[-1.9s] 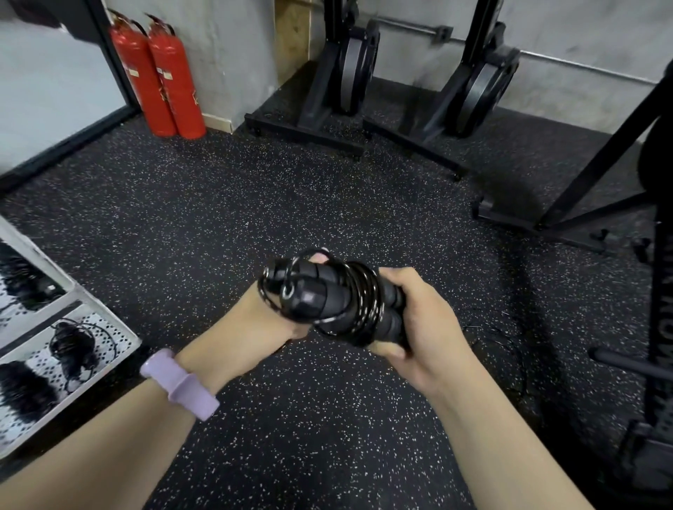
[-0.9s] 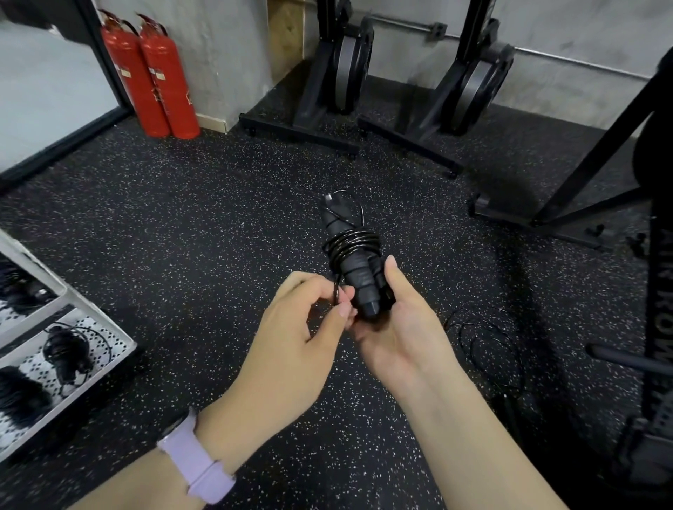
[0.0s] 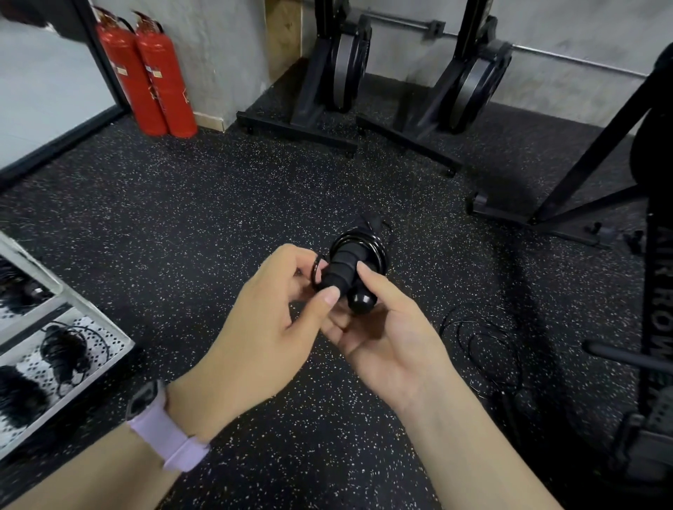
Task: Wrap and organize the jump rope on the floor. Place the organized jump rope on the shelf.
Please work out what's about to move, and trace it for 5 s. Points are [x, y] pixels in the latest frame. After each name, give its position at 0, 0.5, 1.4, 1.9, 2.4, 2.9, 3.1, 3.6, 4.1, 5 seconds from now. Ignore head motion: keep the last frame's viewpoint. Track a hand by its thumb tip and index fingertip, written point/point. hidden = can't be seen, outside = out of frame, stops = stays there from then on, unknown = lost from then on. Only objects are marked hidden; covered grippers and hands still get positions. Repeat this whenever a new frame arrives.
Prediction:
black jump rope with foam handles: [354, 263] [359, 268] [360, 270] [344, 274] [339, 266] [334, 258] [315, 263] [309, 260] [252, 244] hidden
left hand: [332, 291]/[331, 276] [312, 285]/[313, 274] [316, 274]/[318, 241] [316, 268]/[314, 239] [302, 273]/[308, 253] [292, 280]/[304, 253] [284, 261]/[286, 260] [284, 277]/[293, 303] [243, 281]/[258, 290] unknown
right hand: [348, 270]/[326, 270] [336, 273]/[331, 284] [321, 276]/[320, 290] [307, 281]/[299, 292] [331, 264]/[320, 286] [306, 274]/[305, 287] [291, 278]/[291, 296] [306, 269]/[312, 292] [270, 249]/[268, 283] unknown

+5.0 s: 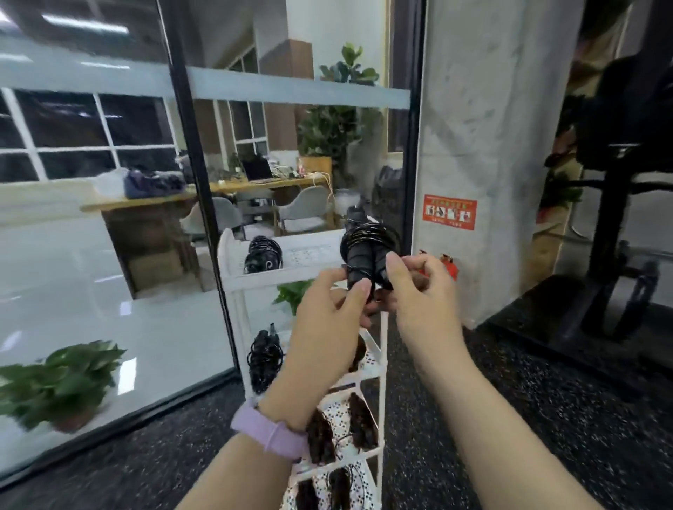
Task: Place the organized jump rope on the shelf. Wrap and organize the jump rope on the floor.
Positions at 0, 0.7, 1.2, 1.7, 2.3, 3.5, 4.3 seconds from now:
black jump rope with foam handles: [368, 250] [300, 240] [305, 242] hidden hidden hidden hidden
left hand: [363, 279]/[358, 271] [310, 246]/[293, 257] [311, 265]/[304, 267] outside outside outside outside
right hand: [390, 256]/[393, 267] [322, 236]/[320, 250] [366, 255]/[362, 255] outside outside outside outside

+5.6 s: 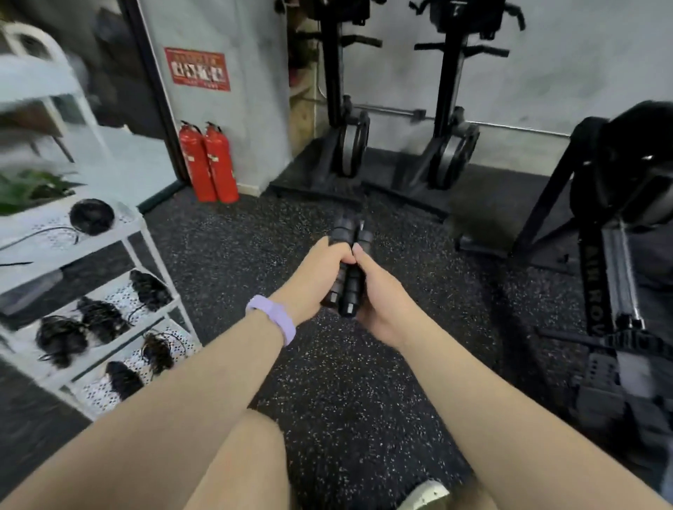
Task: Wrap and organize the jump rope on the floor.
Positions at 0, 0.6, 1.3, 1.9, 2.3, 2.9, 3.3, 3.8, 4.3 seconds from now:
black jump rope with foam handles: [348, 267] [351, 275] [353, 282] [356, 278] [363, 279] [343, 318] [373, 281] [394, 271] [344, 310]
left hand: [355, 257]/[356, 248] [347, 260]/[348, 266] [324, 251]/[323, 270] [337, 274]/[338, 279] [343, 284]/[339, 295] [351, 281]/[340, 303] [347, 280]/[342, 300] [338, 272]/[324, 291] [344, 273]/[327, 281]
right hand: [351, 247]/[336, 255] [351, 270]/[338, 266] [347, 282]/[334, 285] [348, 280]/[338, 277] [359, 297]/[366, 291] [353, 350]/[344, 335] [374, 290]/[356, 282] [393, 282]/[391, 275] [348, 329]/[352, 323]

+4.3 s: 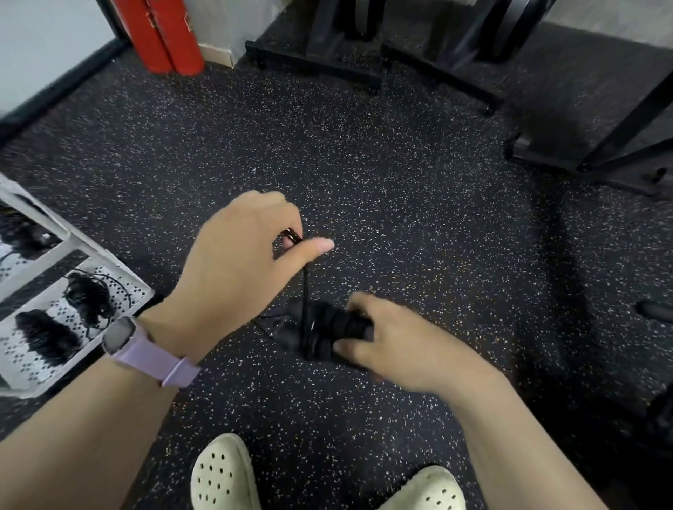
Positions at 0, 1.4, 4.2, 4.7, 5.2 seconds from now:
black jump rope with foam handles: [324, 330] [342, 347] [452, 234] [412, 292] [330, 355]
left hand: [330, 237]/[290, 252] [300, 200]/[285, 231] [349, 264]/[323, 304] [345, 249]/[300, 287] [364, 255]/[336, 288]
right hand: [335, 343]/[345, 329] [361, 283]/[384, 328] [458, 231]/[455, 260] [439, 257]/[443, 280] [353, 287]/[362, 319]

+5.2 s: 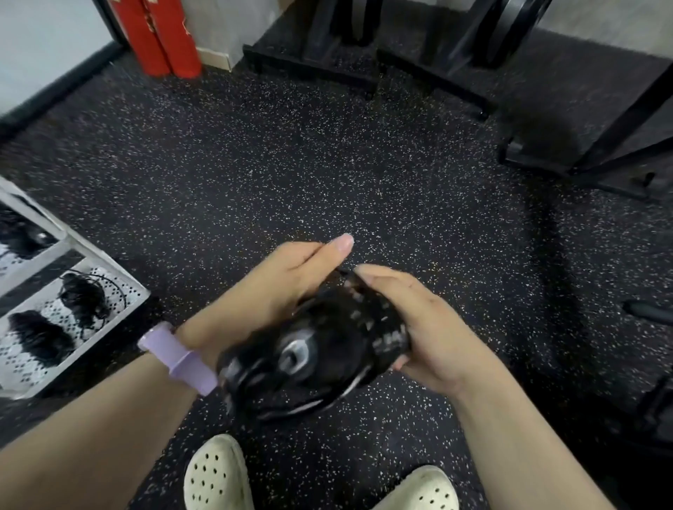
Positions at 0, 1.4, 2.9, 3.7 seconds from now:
black jump rope with foam handles: [321, 347] [398, 277] [329, 387] [359, 295]
left hand: [354, 250]/[327, 282] [382, 253]/[352, 290] [385, 281]/[340, 339] [365, 230]/[330, 286]
right hand: [344, 281]/[352, 312] [410, 246]/[406, 288] [380, 259]/[357, 342] [310, 354]/[373, 254]

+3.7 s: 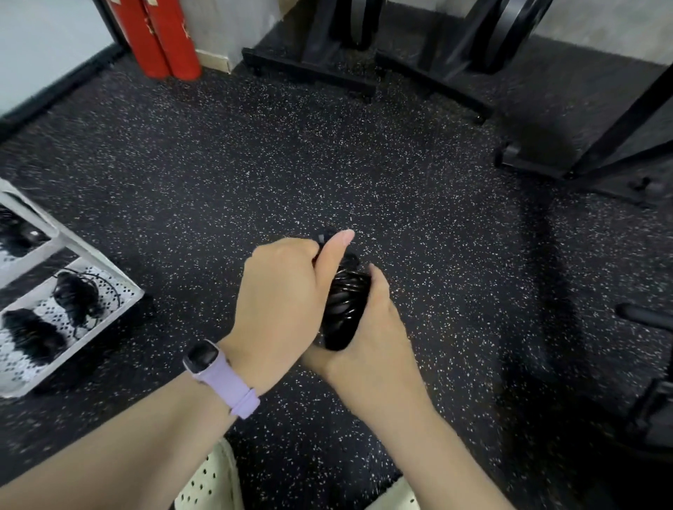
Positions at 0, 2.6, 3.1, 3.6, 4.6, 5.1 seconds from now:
black jump rope with foam handles: [343, 294] hidden hidden hidden [316, 255] [303, 255]

